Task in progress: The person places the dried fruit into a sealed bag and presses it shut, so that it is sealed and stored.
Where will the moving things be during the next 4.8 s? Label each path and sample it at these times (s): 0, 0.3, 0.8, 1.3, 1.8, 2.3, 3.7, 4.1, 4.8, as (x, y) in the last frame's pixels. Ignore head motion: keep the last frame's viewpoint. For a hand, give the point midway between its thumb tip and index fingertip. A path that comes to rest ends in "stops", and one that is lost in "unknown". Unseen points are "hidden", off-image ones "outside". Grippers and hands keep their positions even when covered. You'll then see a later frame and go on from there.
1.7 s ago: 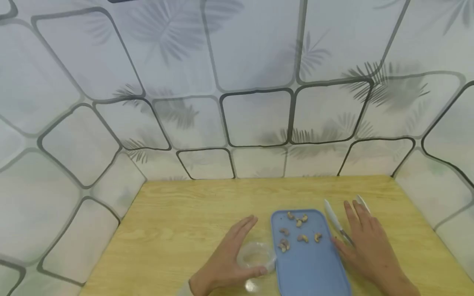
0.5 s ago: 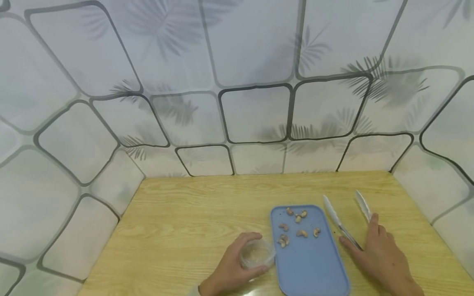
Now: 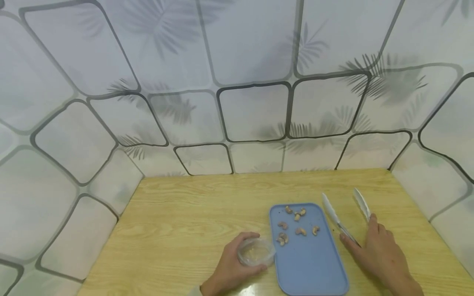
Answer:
white-tipped metal tongs: (353, 221) (353, 222) (353, 221) (350, 216) (339, 216) (328, 222) (311, 224) (310, 222) (300, 232)
cashew nut: (289, 210) (289, 210) (289, 210) (289, 210) (289, 210) (289, 210) (290, 211) (288, 206) (273, 218)
right hand: (358, 223) (358, 225) (358, 225) (352, 226) (344, 221) (332, 225) (317, 227) (317, 226) (308, 240)

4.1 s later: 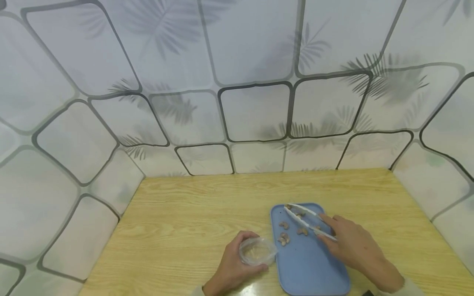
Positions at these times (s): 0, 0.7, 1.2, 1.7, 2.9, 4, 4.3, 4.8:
white-tipped metal tongs: (312, 222) (302, 231) (295, 248) (286, 251) (304, 239) (309, 237) stops
cashew nut: (289, 206) (275, 218) (264, 232) (255, 238) (262, 246) stops
right hand: (318, 226) (309, 240) (301, 251) (293, 256) (310, 244) (316, 240) stops

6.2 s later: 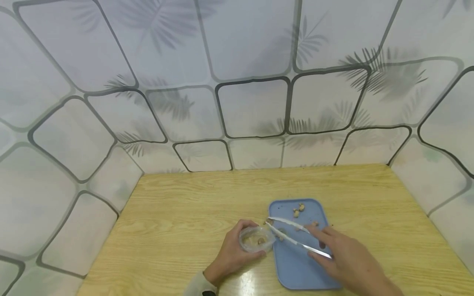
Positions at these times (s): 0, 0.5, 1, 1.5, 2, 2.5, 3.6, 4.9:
white-tipped metal tongs: (299, 235) (292, 239) (289, 243) (295, 241) (305, 235) (316, 228) (320, 227) (315, 225)
cashew nut: (269, 221) (262, 226) (255, 237) hidden hidden hidden hidden hidden
right hand: (305, 241) (298, 244) (296, 248) (301, 246) (311, 240) (322, 235) (325, 231) (323, 229)

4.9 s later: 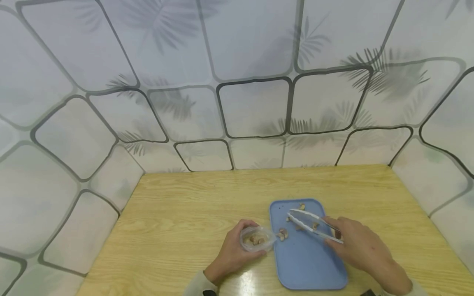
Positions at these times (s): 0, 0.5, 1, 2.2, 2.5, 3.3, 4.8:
white-tipped metal tongs: (315, 225) (313, 227) (312, 226) (293, 240) (289, 244) (296, 238) (323, 221)
cashew nut: (290, 218) (292, 217) (287, 214) (262, 229) (259, 234) hidden hidden
right hand: (323, 229) (320, 231) (319, 232) (300, 244) (297, 248) (302, 245) (328, 226)

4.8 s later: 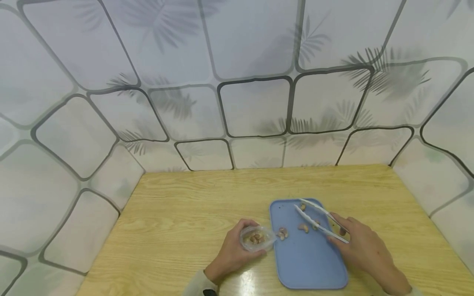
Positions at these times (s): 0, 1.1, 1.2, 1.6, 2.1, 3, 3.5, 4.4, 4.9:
white-tipped metal tongs: (324, 220) (322, 221) (319, 222) (307, 228) (291, 239) (291, 243) (311, 242) (330, 246) (332, 249)
cashew nut: (303, 207) (300, 206) (295, 207) (281, 211) (263, 226) (252, 234) hidden hidden hidden
right hand: (329, 226) (327, 226) (324, 227) (312, 234) (296, 243) (297, 247) (316, 249) (334, 251) (338, 256)

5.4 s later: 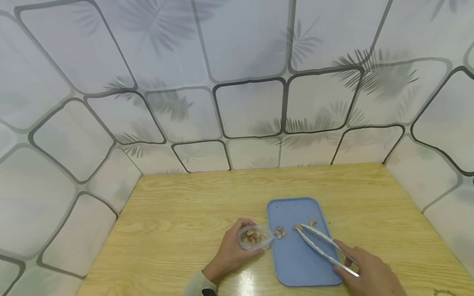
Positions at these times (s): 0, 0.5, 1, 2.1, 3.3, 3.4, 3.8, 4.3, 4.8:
white-tipped metal tongs: (327, 247) (322, 243) (304, 237) (278, 247) (308, 239) (310, 240) (317, 243) (326, 245) (331, 245)
cashew nut: (298, 227) (292, 222) (274, 219) (247, 233) hidden hidden hidden hidden hidden
right hand: (332, 254) (326, 249) (310, 244) (284, 251) (313, 246) (315, 248) (323, 251) (331, 252) (336, 251)

